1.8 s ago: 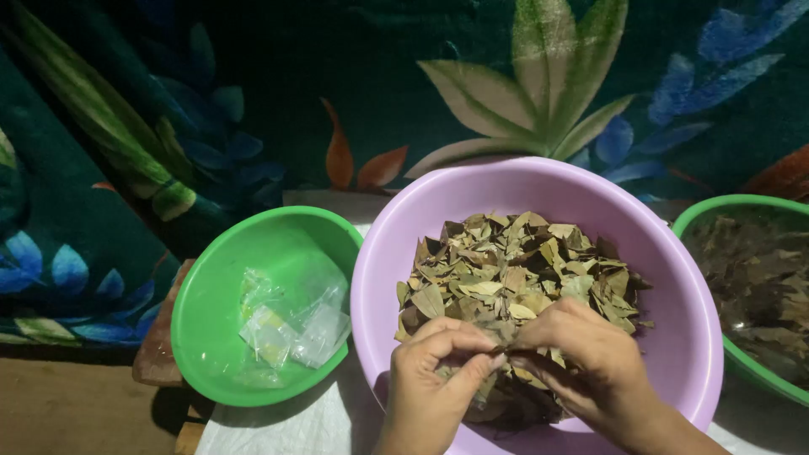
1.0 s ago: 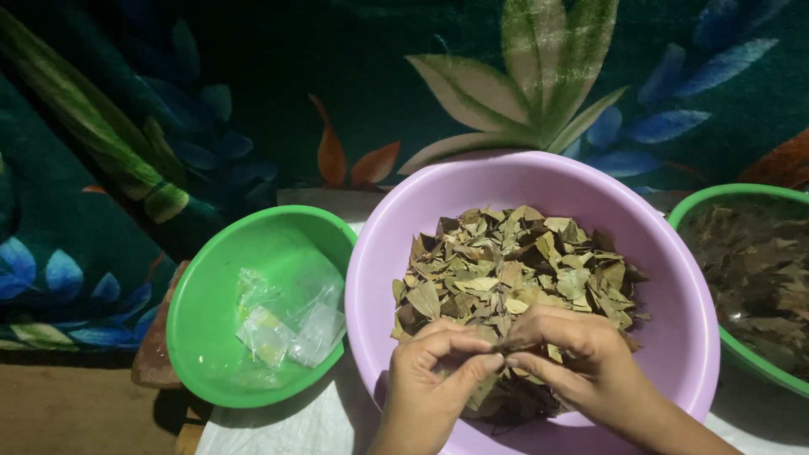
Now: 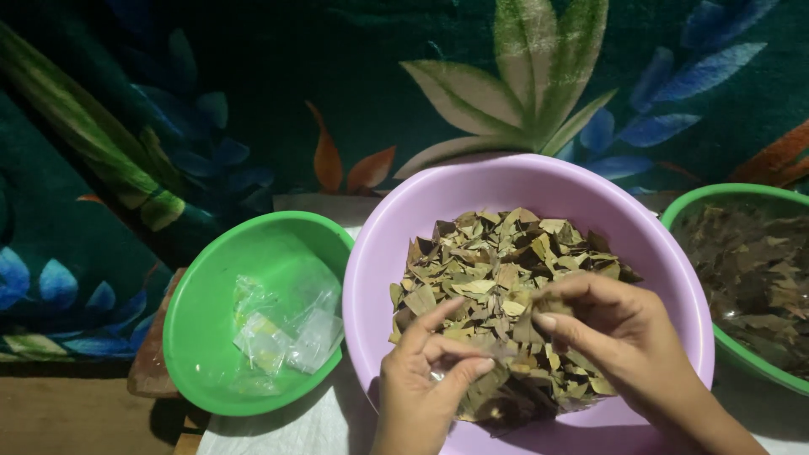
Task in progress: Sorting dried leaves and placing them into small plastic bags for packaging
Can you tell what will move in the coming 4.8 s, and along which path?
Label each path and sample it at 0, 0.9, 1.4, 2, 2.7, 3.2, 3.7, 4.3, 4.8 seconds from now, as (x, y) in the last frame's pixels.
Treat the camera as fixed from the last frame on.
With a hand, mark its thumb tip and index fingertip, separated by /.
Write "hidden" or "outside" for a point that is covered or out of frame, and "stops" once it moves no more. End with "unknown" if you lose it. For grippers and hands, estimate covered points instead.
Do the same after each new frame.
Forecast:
small clear plastic bag: (480, 369) (484, 394) (472, 378) (478, 380) (477, 371) (486, 357) (483, 355) (477, 353) (488, 353)
dried leaf piece: (544, 313) (506, 359) (480, 364) hidden hidden hidden hidden hidden hidden
left hand: (488, 360)/(464, 303) (500, 373)/(481, 306) (496, 375)/(464, 300) (513, 386)/(468, 311) (517, 397)/(448, 290) (493, 371)/(483, 326) (470, 348)/(484, 341) (494, 368)/(484, 312) (485, 362)/(482, 350)
right hand: (539, 323)/(532, 307) (510, 357)/(505, 351) (487, 365)/(497, 364) (494, 368)/(484, 362) (495, 358)/(478, 355) (511, 356)/(480, 382) (488, 370)/(471, 362) (505, 350)/(474, 337) (508, 345)/(497, 338)

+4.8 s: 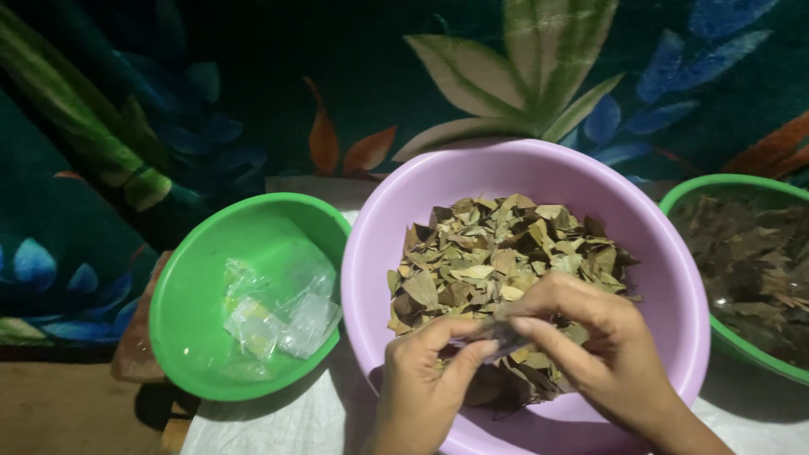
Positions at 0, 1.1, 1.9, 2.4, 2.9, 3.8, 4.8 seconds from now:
small clear plastic bag: (493, 334) (736, 186) (724, 212) (718, 210) (721, 192) hidden hidden
left hand: (489, 343)/(485, 332) (435, 359)/(427, 324) (413, 361)/(402, 333) (626, 373)/(615, 328) (455, 377)/(461, 328) (382, 397)/(384, 353) (429, 367)/(426, 355)
right hand: (514, 325)/(502, 318) (768, 181)/(748, 176) (749, 210)/(719, 206) (742, 203)/(725, 196) (744, 177)/(716, 175) (720, 216)/(688, 204) (473, 287)/(455, 283)

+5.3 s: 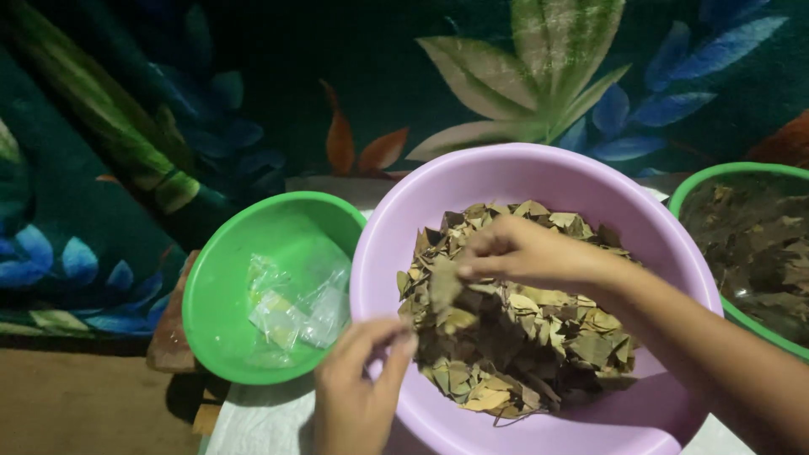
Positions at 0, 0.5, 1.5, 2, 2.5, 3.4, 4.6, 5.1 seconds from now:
small clear plastic bag: hidden hidden hidden hidden hidden (294, 296) (492, 299) (508, 327)
small stack of dried leaves: (447, 291) (518, 312) (569, 373) (544, 405) (546, 406) (543, 411) (553, 334) (550, 330)
left hand: (408, 341)/(407, 323) (529, 330)/(529, 322) (435, 320)/(433, 295) (334, 271)/(290, 255) (320, 265)/(286, 261) (304, 312)/(294, 298) (487, 322)/(483, 324) (509, 343)/(492, 278)
right hand: (457, 275)/(474, 295) (537, 315)/(526, 321) (583, 387)/(550, 370) (557, 423)/(544, 407) (543, 439)/(542, 409) (549, 423)/(541, 412) (558, 338)/(578, 345) (556, 334)/(548, 327)

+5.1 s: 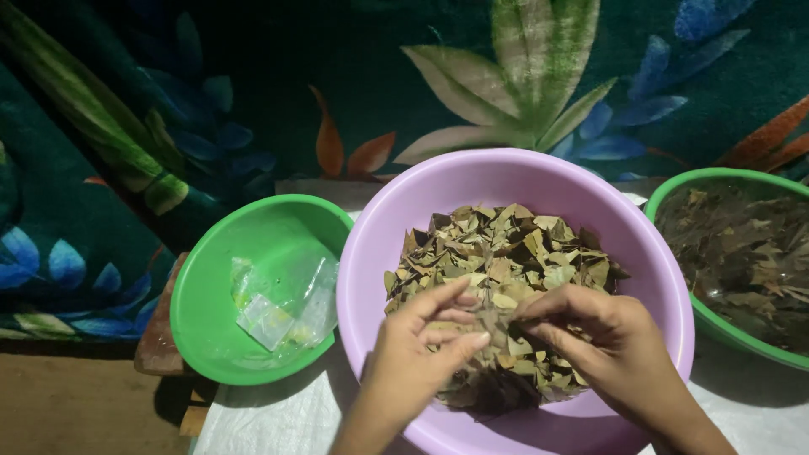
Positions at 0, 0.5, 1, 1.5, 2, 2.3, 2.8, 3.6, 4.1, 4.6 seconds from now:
small clear plastic bag: (485, 326) (473, 307) (474, 324) (482, 328) (488, 327) (488, 328) (488, 340) (484, 357) (487, 342) (485, 336)
small stack of dried leaves: (525, 329) (531, 325) (531, 297) (539, 300) (534, 308) (523, 309) (515, 343) (505, 332) (513, 329) (531, 307)
left hand: (486, 341)/(472, 279) (456, 296)/(459, 290) (490, 332)/(457, 287) (490, 330)/(454, 269) (479, 329)/(445, 267) (488, 333)/(450, 267) (481, 325)/(446, 268) (483, 335)/(471, 295) (482, 334)/(450, 276) (478, 337)/(448, 279)
right hand: (530, 332)/(522, 326) (545, 331)/(544, 328) (558, 302)/(553, 280) (563, 308)/(572, 304) (556, 324)/(557, 316) (545, 317)/(553, 318) (535, 345)/(545, 354) (522, 326)/(527, 334) (539, 337)/(537, 338) (554, 317)/(548, 314)

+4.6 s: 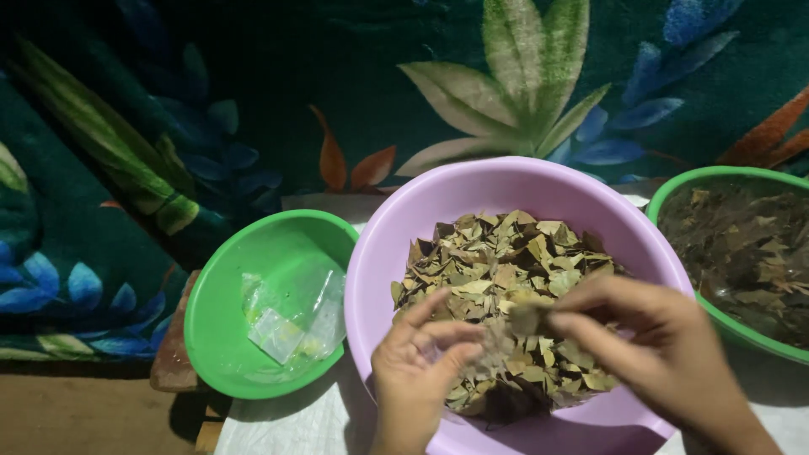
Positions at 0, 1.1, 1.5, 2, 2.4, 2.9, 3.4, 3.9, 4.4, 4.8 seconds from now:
small clear plastic bag: (488, 346) (459, 309) (449, 301) (450, 302) (456, 317) (463, 317) (462, 332) (455, 324) (460, 336) (434, 299)
small stack of dried leaves: (531, 316) (499, 279) (504, 275) (482, 273) (484, 314) (488, 292) (483, 327) (460, 321) (458, 336) (432, 307)
left hand: (481, 348)/(449, 290) (443, 297)/(456, 306) (446, 325)/(458, 291) (458, 314)/(454, 314) (462, 321)/(452, 312) (460, 320)/(453, 311) (477, 337)/(467, 318) (476, 330)/(446, 292) (467, 334)/(477, 317) (429, 313)/(417, 292)
right hand: (554, 325)/(549, 323) (519, 283)/(528, 282) (526, 283)/(534, 280) (506, 280)/(513, 270) (511, 319)/(508, 320) (512, 302)/(515, 291) (493, 327)/(506, 332) (494, 322)/(468, 319) (482, 337)/(466, 333) (473, 271)/(449, 274)

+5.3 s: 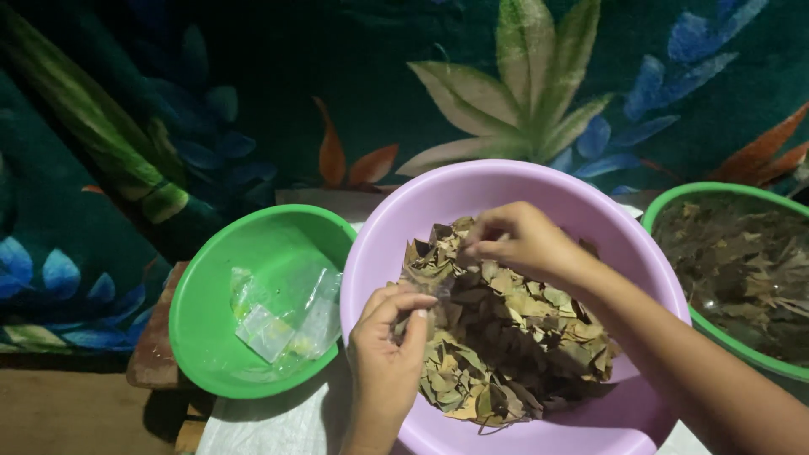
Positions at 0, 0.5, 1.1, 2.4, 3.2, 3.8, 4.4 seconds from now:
small clear plastic bag: (426, 288) (458, 328) (471, 338) (458, 345) (455, 333) (461, 323) (450, 299)
dried leaf piece: (465, 257) (489, 310) (494, 298) (488, 328) (472, 324) hidden hidden
left hand: (424, 313)/(436, 304) (477, 329)/(478, 304) (473, 331)/(443, 279) (448, 323)/(436, 280) (449, 334)/(434, 266) (434, 320)/(406, 264) (444, 326)/(426, 300)
right hand: (464, 253)/(467, 255) (501, 322)/(498, 313) (514, 297)/(507, 294) (501, 331)/(496, 328) (492, 321)/(488, 318) (479, 336)/(450, 340) (524, 281)/(519, 278)

